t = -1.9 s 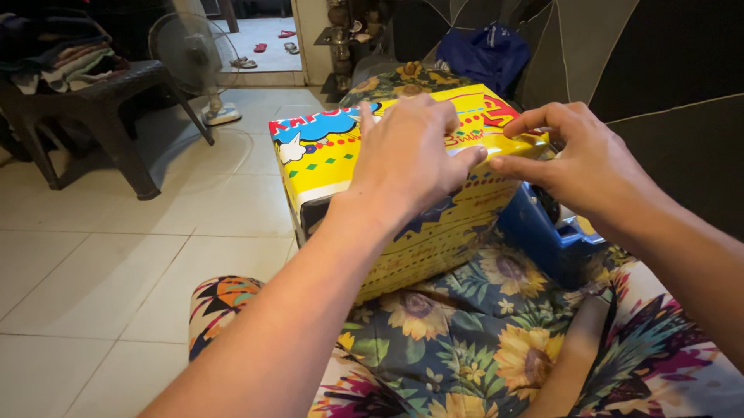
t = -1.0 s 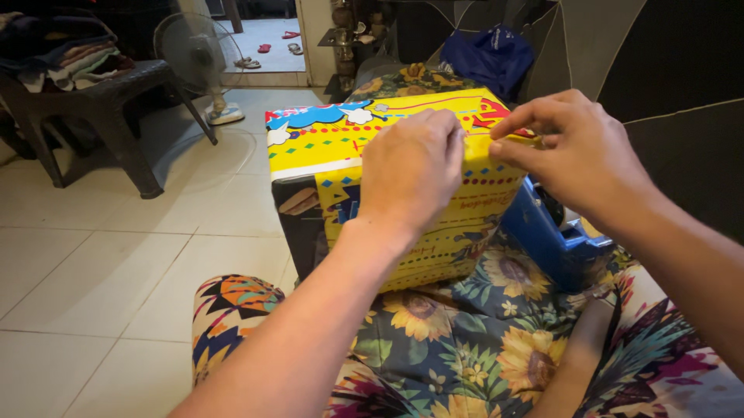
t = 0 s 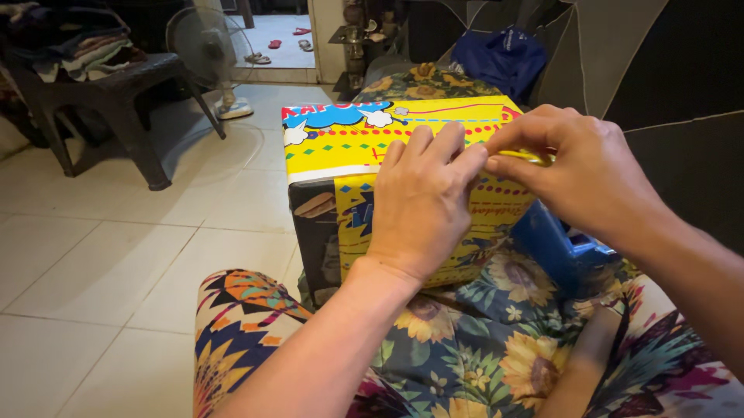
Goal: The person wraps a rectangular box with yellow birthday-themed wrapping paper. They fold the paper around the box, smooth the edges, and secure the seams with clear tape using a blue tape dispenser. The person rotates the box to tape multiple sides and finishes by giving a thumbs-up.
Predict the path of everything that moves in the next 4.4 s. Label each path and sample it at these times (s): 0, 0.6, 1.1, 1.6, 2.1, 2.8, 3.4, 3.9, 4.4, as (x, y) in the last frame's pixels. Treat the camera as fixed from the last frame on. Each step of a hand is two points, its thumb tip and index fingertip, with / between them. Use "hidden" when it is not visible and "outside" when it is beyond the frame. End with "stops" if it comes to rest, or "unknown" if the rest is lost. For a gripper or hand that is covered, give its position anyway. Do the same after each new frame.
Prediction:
box wrapped in yellow birthday paper: (412, 194) (397, 187) (410, 189) (413, 187) (411, 179) (433, 191) (473, 221) (449, 245) (429, 237)
left hand: (475, 175)/(484, 157) (444, 160)/(440, 159) (374, 166)/(343, 115) (397, 134)/(377, 155) (421, 199)/(390, 114) (489, 216)/(469, 151) (633, 315)/(529, 197) (376, 151)/(380, 148) (415, 187)/(374, 155)
right hand: (497, 167)/(499, 145) (550, 144)/(551, 133) (524, 146)/(536, 117) (452, 164)/(461, 107) (445, 215)/(403, 175) (518, 155)/(502, 133) (603, 209)/(566, 218) (552, 193)/(557, 200) (385, 245)/(380, 198)

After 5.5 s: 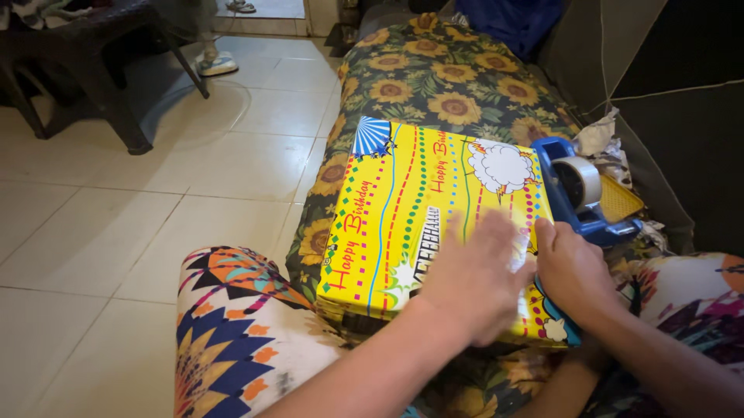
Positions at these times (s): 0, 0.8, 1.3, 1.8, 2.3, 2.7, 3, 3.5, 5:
box wrapped in yellow birthday paper: (444, 230) (432, 225) (438, 231) (446, 233) (449, 237) (445, 243) (451, 257) (453, 258) (485, 204)
left hand: (526, 271)/(510, 232) (344, 167)/(342, 165) (343, 179)/(345, 173) (346, 180)/(339, 171) (346, 180)/(339, 171) (351, 185)/(347, 183) (365, 185)/(345, 194) (367, 192)/(364, 199) (475, 125)/(433, 88)
right hand: (533, 241)/(545, 234) (433, 255)/(440, 220) (411, 172)/(415, 151) (464, 164)/(466, 159) (466, 160)/(473, 146) (538, 225)/(547, 201) (557, 268)/(540, 258) (560, 263)/(538, 263) (501, 105)/(469, 90)

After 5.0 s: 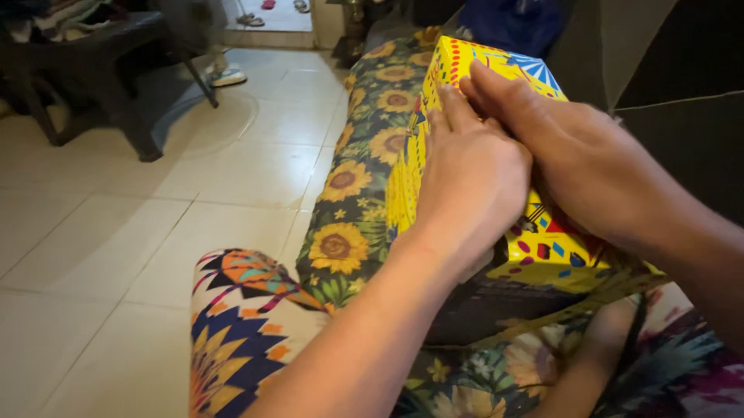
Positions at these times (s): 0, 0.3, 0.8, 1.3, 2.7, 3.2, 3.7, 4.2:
box wrapped in yellow birthday paper: (511, 203) (523, 200) (509, 195) (505, 206) (374, 203) (357, 196) (369, 111) (328, 135)
left hand: (501, 127)/(459, 91) (511, 147)/(452, 91) (436, 37)/(425, 65) (449, 65)/(473, 77) (323, 129)/(344, 150) (235, 115)/(266, 116) (229, 70)/(262, 60) (242, 142)/(248, 108)
right hand: (531, 106)/(496, 93) (490, 72)/(484, 42) (524, 68)/(484, 108) (518, 78)/(489, 105) (442, 188)/(436, 157) (492, 189)/(483, 191) (660, 6)/(516, 59) (606, 70)/(520, 50)

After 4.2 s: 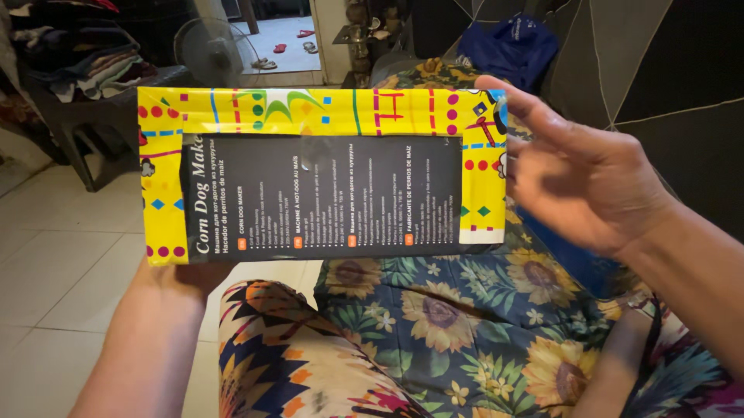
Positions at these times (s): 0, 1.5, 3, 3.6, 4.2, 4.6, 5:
box wrapped in yellow birthday paper: (323, 174) (471, 237) (467, 226) (460, 197) (475, 249) stops
left hand: (251, 185)/(255, 155) (372, 183)/(382, 215) (369, 245)/(368, 203) (349, 227)/(352, 186) (433, 200)/(395, 176) (444, 238)/(413, 201) (465, 223)/(456, 197)
right hand: (539, 108)/(479, 92) (560, 201)/(558, 221) (560, 232)/(548, 204) (561, 180)/(550, 189) (411, 249)/(398, 217) (476, 203)/(481, 171) (492, 243)/(498, 204)

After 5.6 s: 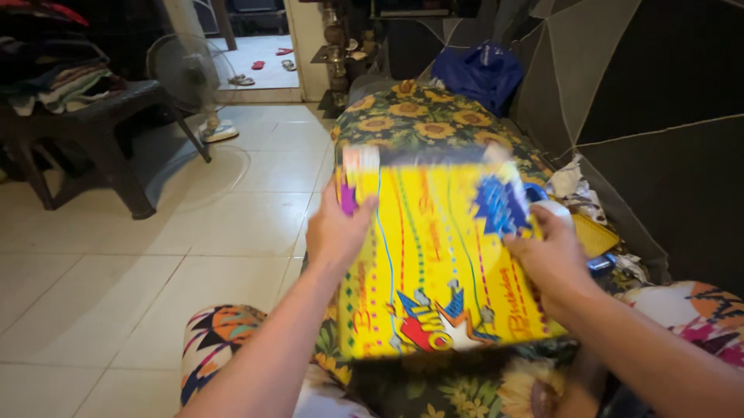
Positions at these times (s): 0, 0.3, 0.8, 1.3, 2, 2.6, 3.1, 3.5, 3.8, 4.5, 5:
box wrapped in yellow birthday paper: (442, 253) (445, 134) (435, 176) (446, 182) (427, 263) (426, 263) (394, 263) (450, 287) (436, 278) (441, 279) (444, 285)
left hand: (372, 204)/(343, 190) (267, 111)/(301, 123) (327, 132)/(316, 148) (366, 147)/(325, 154) (312, 232)/(303, 235) (394, 265)/(365, 231) (321, 213)/(290, 178) (358, 199)/(360, 200) (399, 226)/(382, 202) (405, 277)/(354, 232) (346, 256)/(329, 271)
right hand: (507, 237)/(524, 212) (573, 192)/(538, 184) (544, 136)/(520, 154) (556, 151)/(530, 159) (507, 265)/(532, 234) (455, 226)/(451, 198) (474, 235)/(487, 204) (549, 323)/(583, 321) (474, 283)/(463, 241) (493, 242)/(506, 213) (502, 245)/(509, 217)

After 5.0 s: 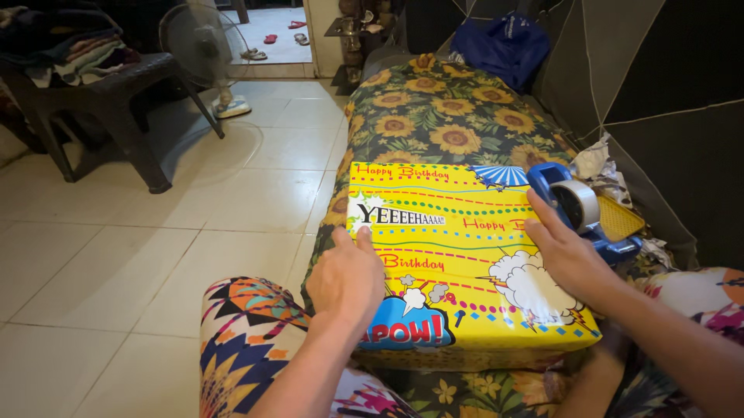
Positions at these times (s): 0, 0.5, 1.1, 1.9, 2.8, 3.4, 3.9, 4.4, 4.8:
box wrapped in yellow birthday paper: (463, 261) (464, 260) (465, 259) (393, 246) (381, 251) (389, 248) (399, 253) (448, 237) (462, 233)
left hand: (365, 228)/(347, 243) (365, 229)/(349, 246) (367, 227)/(352, 245) (308, 198)/(308, 204) (404, 209)/(374, 182) (411, 212)/(381, 181) (425, 218)/(394, 186) (358, 191)/(351, 194) (391, 238)/(353, 220)
right hand: (525, 224)/(533, 195) (412, 284)/(398, 243) (490, 211)/(517, 175) (507, 265)/(511, 215) (479, 337)/(475, 280) (513, 267)/(511, 233) (530, 266)/(505, 265) (540, 253)/(544, 236) (540, 229)/(533, 213)

